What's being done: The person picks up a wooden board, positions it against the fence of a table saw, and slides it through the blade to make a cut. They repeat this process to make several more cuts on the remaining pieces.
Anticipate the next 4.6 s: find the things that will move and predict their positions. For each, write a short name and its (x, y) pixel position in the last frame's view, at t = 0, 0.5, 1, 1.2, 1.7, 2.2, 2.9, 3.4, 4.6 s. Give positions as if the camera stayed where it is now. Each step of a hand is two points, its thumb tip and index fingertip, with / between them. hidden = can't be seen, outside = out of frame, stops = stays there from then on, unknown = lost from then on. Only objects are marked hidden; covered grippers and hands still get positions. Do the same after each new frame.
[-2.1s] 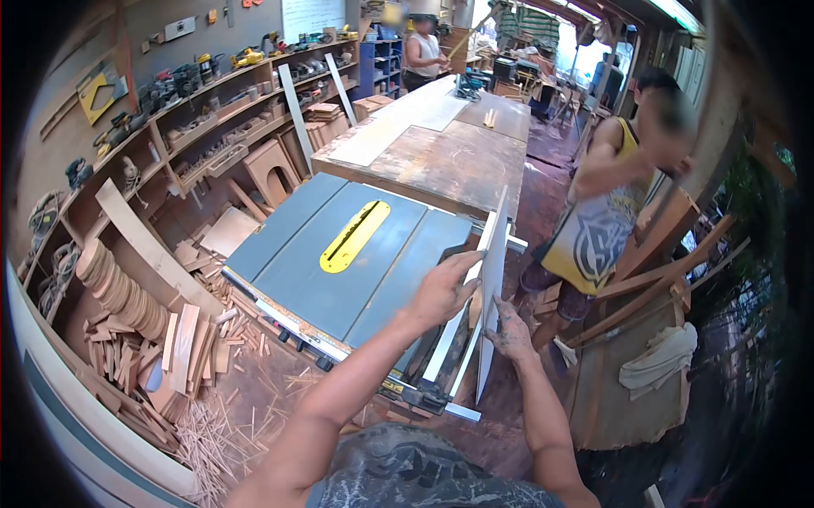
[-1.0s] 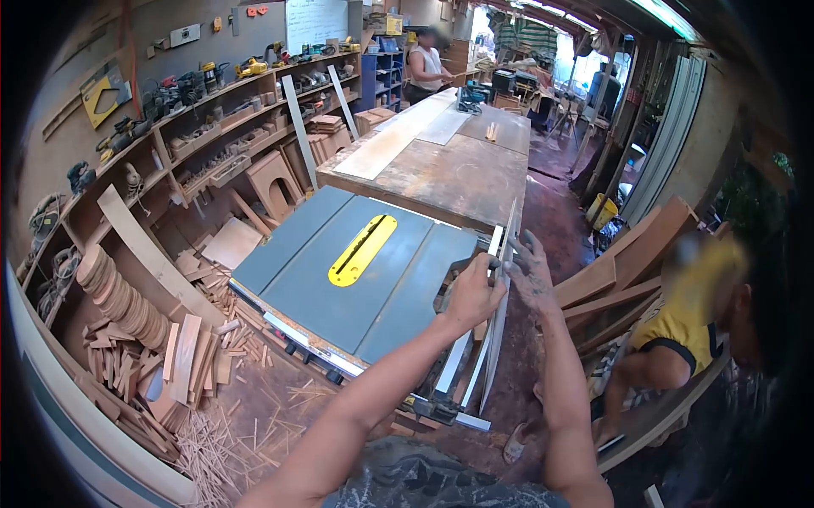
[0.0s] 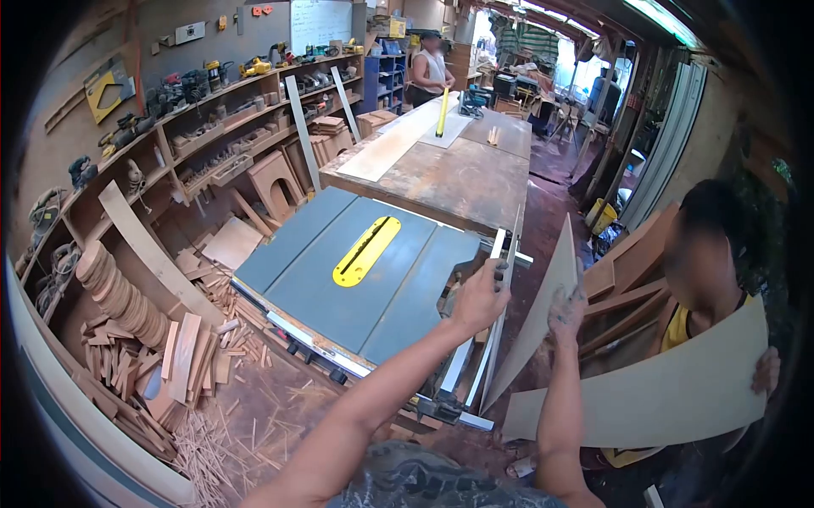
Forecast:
long pale plywood board: (544, 305) (556, 286) (577, 209) (542, 187) outside (46, 338) (250, 303) (295, 296) (293, 274)
left hand: (507, 289)/(499, 264) (495, 354)/(479, 309) (443, 457)/(453, 380) (437, 483)/(450, 391) outside/(366, 477) (112, 415)/(101, 388) (214, 299)/(223, 296) (249, 290)/(255, 303) (296, 321)/(305, 302)
right hand: (560, 285)/(573, 266) (559, 308)/(565, 303) (632, 260)/(653, 251) unknown

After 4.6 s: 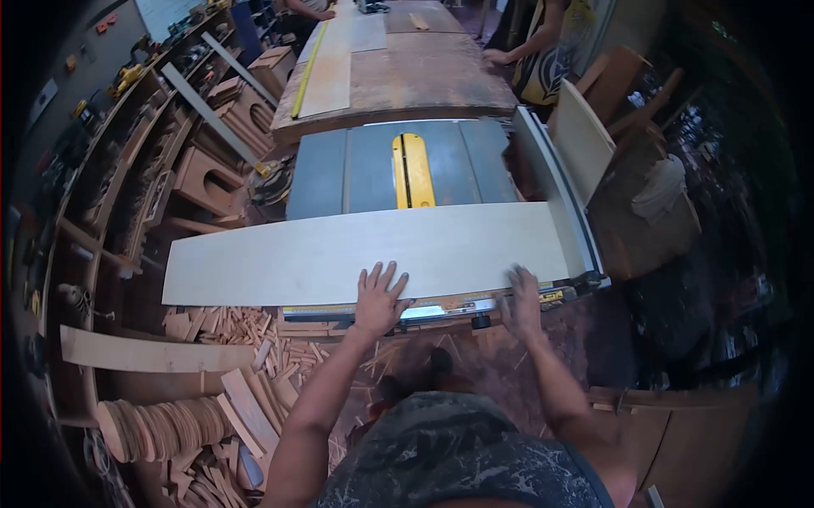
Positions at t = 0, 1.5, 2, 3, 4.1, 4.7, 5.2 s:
long pale plywood board: (366, 255) (386, 256) (380, 255) (386, 252) (366, 259) (343, 253) (333, 246)
right hand: (498, 296)/(512, 271) (401, 334)/(399, 333) (394, 326)/(382, 328) (398, 329)/(392, 331) unknown

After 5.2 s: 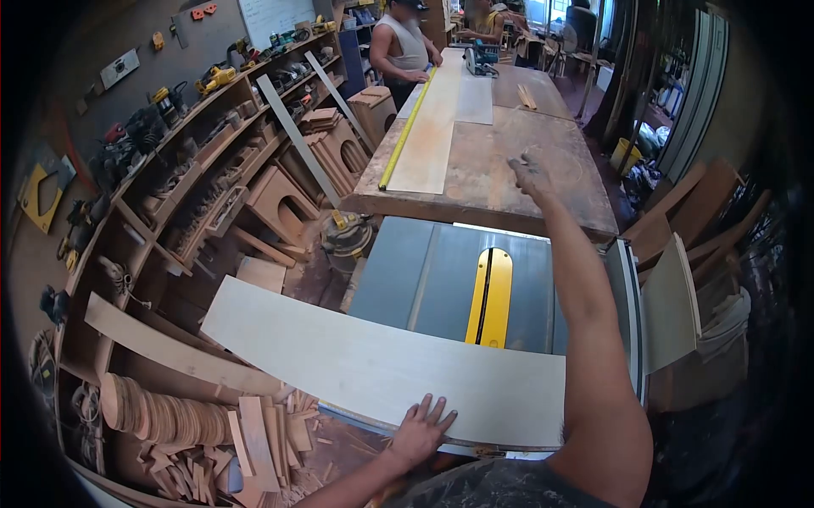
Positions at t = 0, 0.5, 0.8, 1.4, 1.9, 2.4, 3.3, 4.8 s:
long pale plywood board: (388, 364) (404, 379) (411, 380) (400, 378) stops
left hand: (440, 436)/(453, 411) (444, 438)/(452, 413) (448, 438)/(452, 413) (378, 440)/(377, 423) (355, 424)/(361, 422) (373, 412)/(390, 411) (373, 412)/(389, 408) (372, 408)/(388, 401)
right hand: (506, 162)/(516, 159) (505, 446)/(511, 409) (504, 447)/(518, 411) (503, 444)/(519, 408) unknown

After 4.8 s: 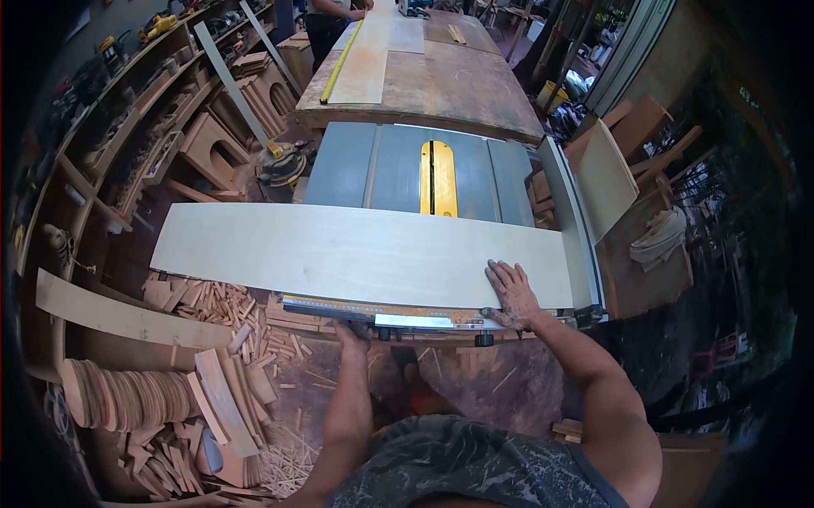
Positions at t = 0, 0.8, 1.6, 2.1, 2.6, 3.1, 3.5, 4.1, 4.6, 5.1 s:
long pale plywood board: (366, 255) (369, 254) (399, 247) (393, 234) (390, 216) (411, 195) (404, 181) (337, 161) (323, 193) (316, 277)
short pale plywood panel: hidden hidden hidden hidden hidden hidden hidden (515, 169) (499, 127) (511, 55)
left hand: (334, 312)/(349, 304) (335, 314)/(352, 311) (339, 278)/(331, 256) (369, 274)/(357, 248) (362, 232)/(340, 213) (361, 227)/(353, 201) (365, 208)/(351, 183) (365, 196)/(352, 172) (347, 238)/(335, 207) (342, 340)/(332, 301)
right hand: (484, 313)/(491, 270) (485, 311)/(491, 268) (489, 302)/(492, 262) (492, 288)/(493, 248) unknown

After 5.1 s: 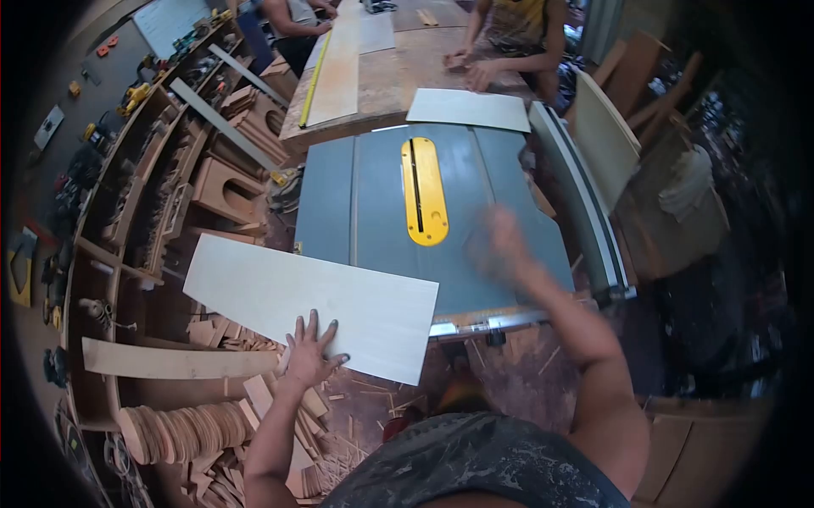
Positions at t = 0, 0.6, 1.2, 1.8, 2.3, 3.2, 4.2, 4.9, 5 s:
long pale plywood board: (314, 305) (361, 302) (429, 277) (419, 261) (415, 232) (414, 196) (421, 198) (421, 190) (421, 189)
left hand: (347, 359)/(334, 324) (367, 371)/(364, 333) (397, 343)/(391, 308) (362, 309)/(355, 287) (331, 283)/(321, 268) (337, 221)/(320, 209) (338, 232)/(319, 217) (299, 282)/(277, 270) (285, 313)/(264, 308)
right hand: (471, 241)/(468, 222) (477, 350)/(468, 325) (550, 319)/(548, 281) (532, 297)/(529, 268) (527, 263)/(521, 239) (514, 218)/(509, 195) (516, 226)/(512, 205) (513, 215)/(510, 194) unknown

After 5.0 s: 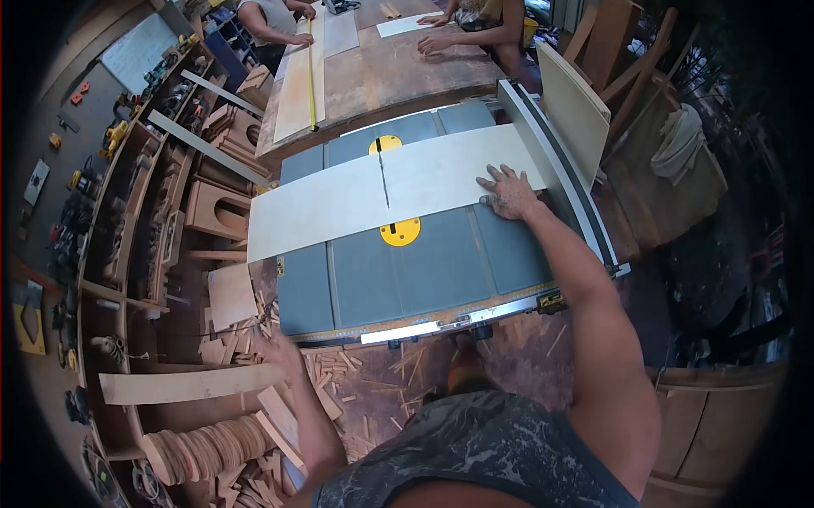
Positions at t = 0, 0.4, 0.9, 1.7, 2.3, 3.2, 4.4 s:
long pale plywood board: (392, 188) (391, 179) (317, 195) (317, 195) (305, 210) (440, 308) (479, 276)
short pale plywood panel: hidden hidden (454, 154) (431, 92) stops
left hand: (274, 328)/(254, 325) (335, 339)/(355, 334) (339, 331)/(357, 316) (249, 381)/(244, 389) (253, 257)/(250, 261) (365, 363)/(359, 357) (420, 343)/(393, 318)

